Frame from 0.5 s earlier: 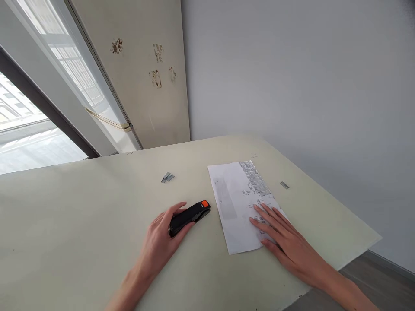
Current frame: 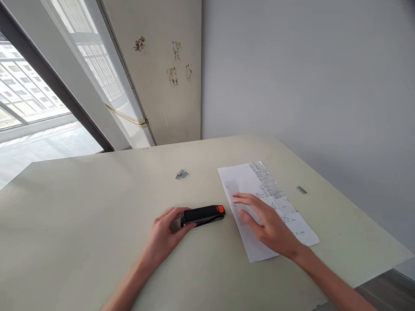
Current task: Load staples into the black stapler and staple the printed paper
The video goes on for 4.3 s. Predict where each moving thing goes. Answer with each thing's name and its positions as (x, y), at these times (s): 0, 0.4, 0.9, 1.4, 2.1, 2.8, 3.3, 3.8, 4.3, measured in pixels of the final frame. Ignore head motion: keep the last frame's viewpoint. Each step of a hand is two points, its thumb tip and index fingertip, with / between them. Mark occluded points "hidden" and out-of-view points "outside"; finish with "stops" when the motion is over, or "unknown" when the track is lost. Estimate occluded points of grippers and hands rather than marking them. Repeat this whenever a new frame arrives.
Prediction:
black stapler with orange button: (203, 216) (203, 217) (203, 218) (203, 220) (177, 225) (188, 204) (165, 189) (162, 185) (162, 185)
silver strip of staples: hidden hidden hidden (175, 226) (141, 221) hidden hidden (150, 226) (288, 195)
left hand: (193, 221)/(190, 214) (191, 224)/(188, 217) (190, 226)/(188, 216) (177, 227)/(180, 209) (150, 205)/(162, 200) (165, 218)/(170, 200) (136, 207)/(145, 210) (141, 205)/(161, 200) (161, 201)/(167, 201)
right hand: (243, 213)/(232, 204) (215, 195)/(207, 197) (216, 197)/(207, 201) (205, 223)/(202, 214) (178, 231)/(159, 240) (188, 213)/(180, 205) (160, 194)/(163, 185) (153, 228)/(152, 227) (283, 198)/(281, 195)

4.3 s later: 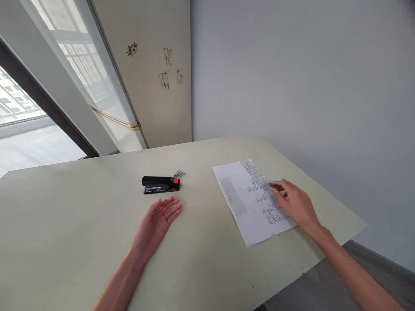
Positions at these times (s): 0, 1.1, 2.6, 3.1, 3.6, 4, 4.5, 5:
printed white paper: (253, 200) (253, 200) (253, 200) (253, 200) (249, 203) (239, 218) (219, 246) (182, 257)
silver strip of staples: (275, 186) (287, 184) stops
left hand: (163, 200)/(170, 199) (167, 201)/(173, 201) (164, 201)/(167, 196) (161, 205)/(162, 200) (160, 206)/(162, 199) (164, 204)/(168, 203) (199, 230)/(202, 219) (192, 244)/(196, 219)
right hand: (271, 189)/(270, 187) (276, 224)/(272, 203) (278, 225)/(272, 206) (278, 226)/(272, 206) (278, 226)/(273, 206) (272, 238)/(264, 217) (253, 269)/(245, 242) (233, 273)/(221, 253)

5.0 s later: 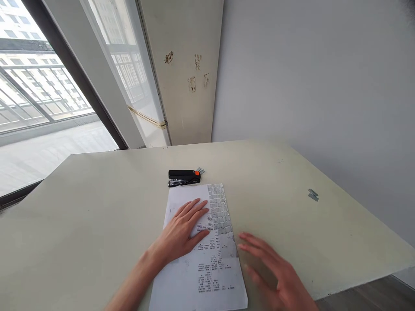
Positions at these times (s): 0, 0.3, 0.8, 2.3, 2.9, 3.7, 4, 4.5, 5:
printed white paper: (198, 244) (184, 242) stops
black stapler with orange button: (184, 177) (184, 177) (182, 180) (237, 194) (238, 195) (237, 196) (237, 195) (238, 195) (242, 196)
silver strip of staples: (202, 172) (202, 172) hidden (201, 171) (212, 180) (208, 192) (208, 195) (216, 196) (216, 199)
left hand: (209, 232)/(214, 211) (192, 245)/(198, 219) (183, 248)/(190, 223) (203, 173)/(204, 170) (215, 181)/(214, 180) (209, 194)/(210, 191) (208, 196)/(210, 194) (217, 201)/(217, 193) (221, 199)/(221, 198)
right hand: (247, 267)/(236, 246) (217, 202)/(209, 194) (182, 182)/(180, 177) (241, 189)/(234, 192) (246, 184)/(236, 192) (252, 182)/(243, 184) (252, 182)/(244, 183) (252, 182)/(243, 187) (242, 198)/(240, 193)

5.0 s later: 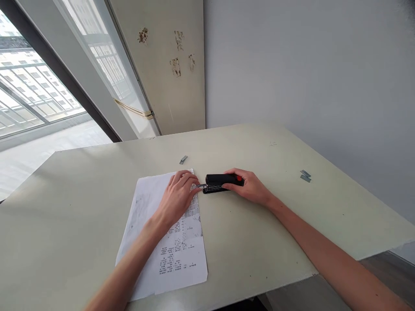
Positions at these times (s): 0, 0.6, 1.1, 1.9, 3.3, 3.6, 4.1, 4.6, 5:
printed white paper: (163, 231) (163, 231) (163, 231) (163, 231) (163, 253) (165, 252) (180, 244) (184, 246) (187, 243)
black stapler with orange button: (224, 182) (226, 185) (226, 184) (226, 184) (223, 199) (224, 199) (224, 201) (222, 205) (215, 215)
silver strip of staples: (196, 187) (181, 186) (193, 190) (198, 194) hidden hidden hidden hidden hidden
left hand: (201, 187)/(202, 186) (182, 187)/(179, 186) (191, 191)/(195, 189) (193, 198)/(195, 196) outside/(173, 270) outside/(182, 282) outside/(197, 263) (209, 262)/(212, 227) (214, 257)/(217, 227)
right hand: (222, 185)/(223, 179) (225, 188)/(226, 182) (224, 188)/(226, 182) (224, 188)/(225, 182) (224, 205)/(225, 195) (223, 205)/(226, 196) (226, 191)/(220, 189) (197, 182)/(197, 181) (188, 194)/(191, 190)

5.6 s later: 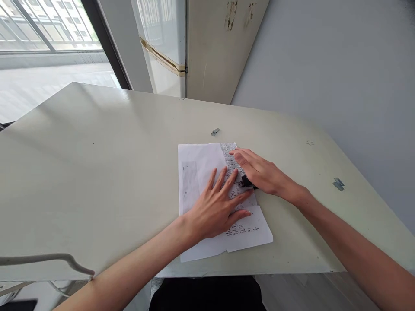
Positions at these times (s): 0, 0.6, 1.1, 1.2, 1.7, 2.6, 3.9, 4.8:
printed white paper: (219, 199) (219, 199) (219, 199) (219, 199) (219, 199) (200, 190) (269, 188) (296, 173)
black stapler with orange button: (254, 181) (252, 181) (250, 182) (248, 182) (249, 180) (266, 160) (296, 140) (248, 147)
left hand: (251, 214)/(253, 192) (252, 213)/(253, 191) (252, 213)/(254, 190) (251, 213)/(254, 190) (249, 212)/(250, 190) (208, 197)/(218, 172) (252, 191)/(251, 163) (214, 139)/(214, 144)
right hand: (236, 154)/(228, 159) (234, 155)/(226, 159) (232, 158)/(225, 160) (231, 159)/(224, 158) (233, 156)/(224, 149) (264, 164)/(265, 158) (292, 145)/(293, 141) (245, 152)/(245, 146)

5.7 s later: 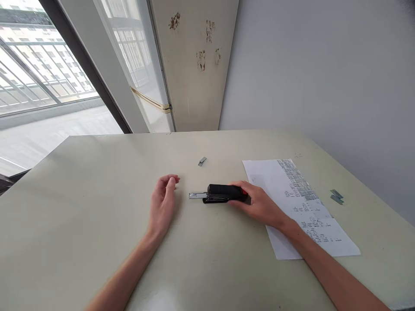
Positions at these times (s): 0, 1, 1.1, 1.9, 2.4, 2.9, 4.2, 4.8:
black stapler with orange button: (226, 194) (224, 194) (222, 192) (186, 168) (185, 162) stops
silver strip of staples: (198, 195) hidden hidden (175, 200) (215, 189) hidden (348, 187) (348, 187)
left hand: (173, 179)/(179, 180) (183, 196)/(187, 180) (190, 202)/(197, 185) (167, 185)/(181, 182) (180, 186)/(198, 184) (186, 185)/(197, 185) (181, 182)/(177, 185) (177, 173)/(187, 168)
right hand: (230, 197)/(227, 191) (226, 204)/(221, 198) (222, 203)/(220, 196) (188, 171)/(189, 163) (217, 192)/(218, 191) (329, 171)/(327, 175) (340, 228)/(333, 227) (334, 228)/(327, 228)

